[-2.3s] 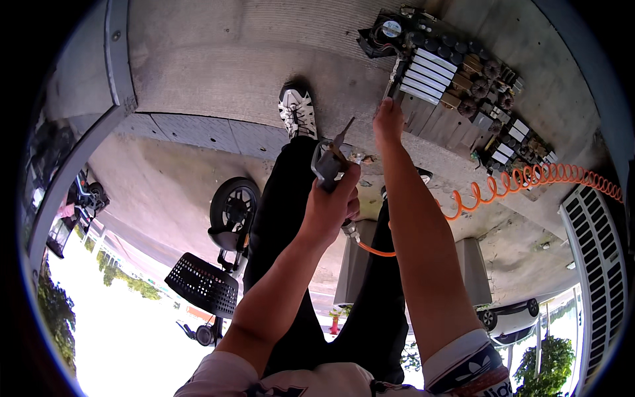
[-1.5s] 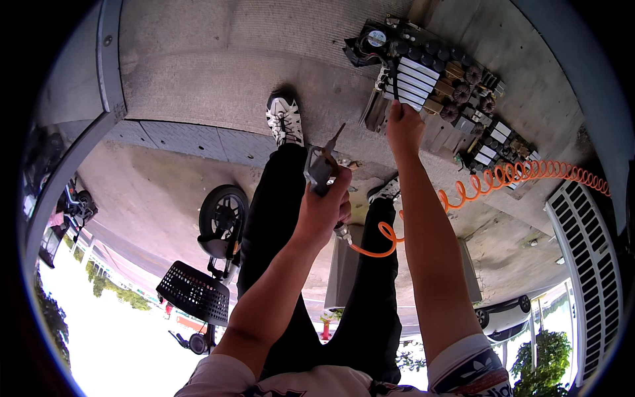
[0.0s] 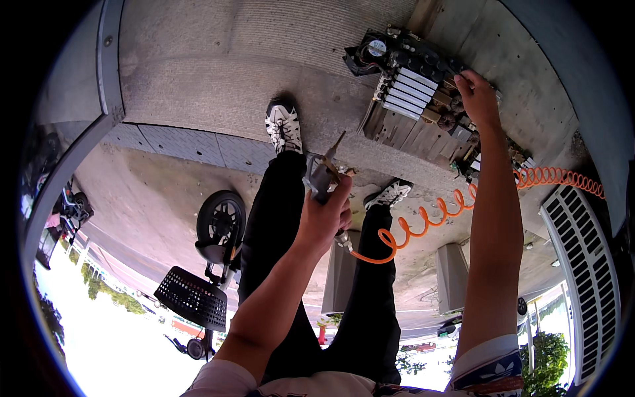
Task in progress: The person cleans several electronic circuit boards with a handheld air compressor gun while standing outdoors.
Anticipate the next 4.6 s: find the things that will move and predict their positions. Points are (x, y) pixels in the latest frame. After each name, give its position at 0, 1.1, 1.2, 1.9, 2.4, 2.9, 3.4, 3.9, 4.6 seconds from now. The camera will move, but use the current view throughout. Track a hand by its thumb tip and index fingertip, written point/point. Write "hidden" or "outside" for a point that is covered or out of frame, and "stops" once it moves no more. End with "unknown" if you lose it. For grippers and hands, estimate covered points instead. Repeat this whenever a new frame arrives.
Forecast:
gray air blow gun with orange coiled hose: (321, 176) (334, 165) (335, 164) stops
small black cleaning brush: (446, 67) (439, 52) (451, 55) (433, 43) (439, 41) (433, 44) (448, 55) stops
right hand: (456, 74)/(459, 74) (452, 54)/(459, 54) (459, 56)/(466, 57) (449, 40)/(455, 36) (455, 36)/(461, 33) (451, 38)/(457, 35) (459, 56)/(468, 56) (469, 51)/(479, 55) (466, 54)/(478, 57)

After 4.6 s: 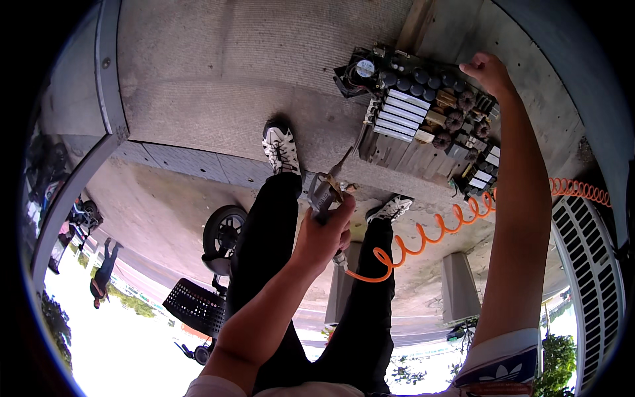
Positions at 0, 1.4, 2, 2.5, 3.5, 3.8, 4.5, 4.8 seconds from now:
gray air blow gun with orange coiled hose: (324, 195) (326, 193) (327, 192) (328, 195) (341, 195) (344, 196) (347, 201) (349, 204)
small black cleaning brush: (449, 66) (438, 68) (446, 67) (474, 81) (487, 106) (492, 110) (489, 120) (489, 116)
left hand: (352, 202)/(349, 206) (355, 199)/(352, 205) (356, 201)/(354, 204) (360, 201)/(356, 206) (370, 205)/(361, 212) (372, 205)/(360, 213) (373, 210)/(365, 215) (375, 213)/(367, 217)
right hand: (463, 66)/(476, 68) (451, 71)/(465, 74) (463, 65)/(476, 65) (483, 81)/(494, 86) (488, 110)/(495, 118) (491, 114)/(497, 123) (497, 124)/(501, 129) (498, 119)/(501, 125)

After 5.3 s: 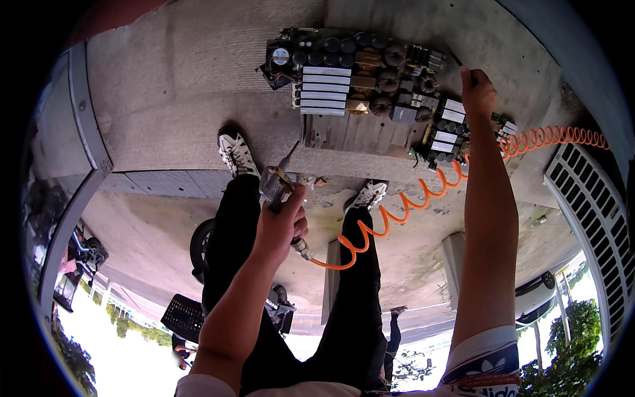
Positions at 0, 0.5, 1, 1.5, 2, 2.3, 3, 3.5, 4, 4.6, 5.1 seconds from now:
gray air blow gun with orange coiled hose: (276, 186) (277, 186) (281, 187) (286, 188) (285, 188) (286, 187) (289, 189) (291, 189) (296, 191) (292, 194) (290, 193)
small black cleaning brush: (454, 59) (451, 71) (458, 66) (460, 63) (451, 80) (452, 90) (455, 86) (459, 98) (417, 121) (431, 118) (412, 107)
left hand: (303, 191)/(303, 195) (305, 191)/(305, 196) (309, 191)/(308, 196) (315, 190)/(310, 196) (315, 190)/(310, 195) (314, 191)/(310, 195) (316, 192)/(312, 196) (316, 192)/(317, 195) (322, 197)/(321, 200) (319, 199)/(315, 204) (315, 198)/(313, 202)
right hand: (456, 69)/(463, 77) (460, 82)/(464, 89) (469, 77)/(472, 85) (469, 77)/(473, 85) (464, 90)/(468, 96) (465, 96)/(470, 101) (467, 90)/(470, 92) (467, 104)/(472, 108) (418, 134)/(418, 138) (418, 132)/(417, 136) (407, 118)/(406, 125)

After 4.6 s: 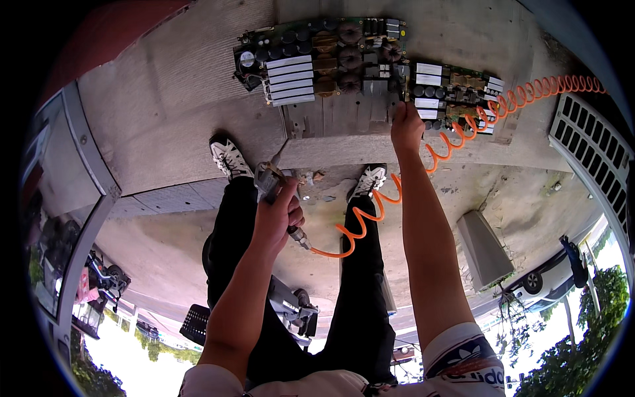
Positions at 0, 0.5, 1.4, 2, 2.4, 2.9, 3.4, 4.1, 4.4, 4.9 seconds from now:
small black cleaning brush: (406, 87) (384, 80) (386, 76) (377, 85) (384, 84) (383, 89) (376, 93) (365, 109) (386, 106) (390, 110)
right hand: (395, 104)/(396, 109) (381, 92)/(382, 100) (384, 87)/(385, 96) (379, 99)/(379, 106) (383, 100)/(383, 107) (383, 105)/(384, 112) (383, 106)/(384, 113) (382, 124)/(383, 129) (381, 125)/(381, 129) (387, 127)/(386, 133)

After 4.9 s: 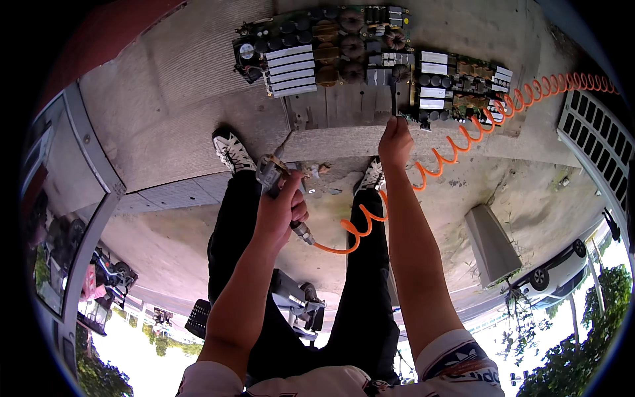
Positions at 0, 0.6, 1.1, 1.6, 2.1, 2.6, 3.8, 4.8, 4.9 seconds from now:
small black cleaning brush: (394, 99) (404, 90) (403, 87) (403, 96) (404, 82) (399, 88) (401, 88) (404, 94) (403, 95)
right hand: (392, 117)/(391, 123) (404, 107)/(400, 114) (399, 105)/(396, 111) (398, 110)/(392, 120) (403, 100)/(396, 110) (391, 103)/(383, 111) (407, 104)/(405, 111) (404, 109)/(403, 116) (404, 110)/(404, 117)

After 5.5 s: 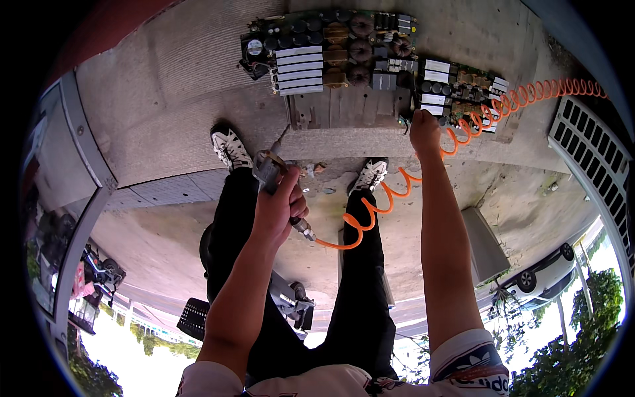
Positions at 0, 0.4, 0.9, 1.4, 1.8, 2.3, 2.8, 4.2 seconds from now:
small black cleaning brush: (414, 94) (417, 96) (433, 98) (412, 98) (354, 92) (368, 90) (373, 98) (375, 75)
right hand: (413, 108)/(413, 117) (416, 111)/(416, 118) (427, 113)/(426, 120) (422, 114)/(421, 122) (363, 107)/(365, 113) (367, 107)/(368, 114) (372, 114)/(371, 121) (377, 88)/(376, 96)

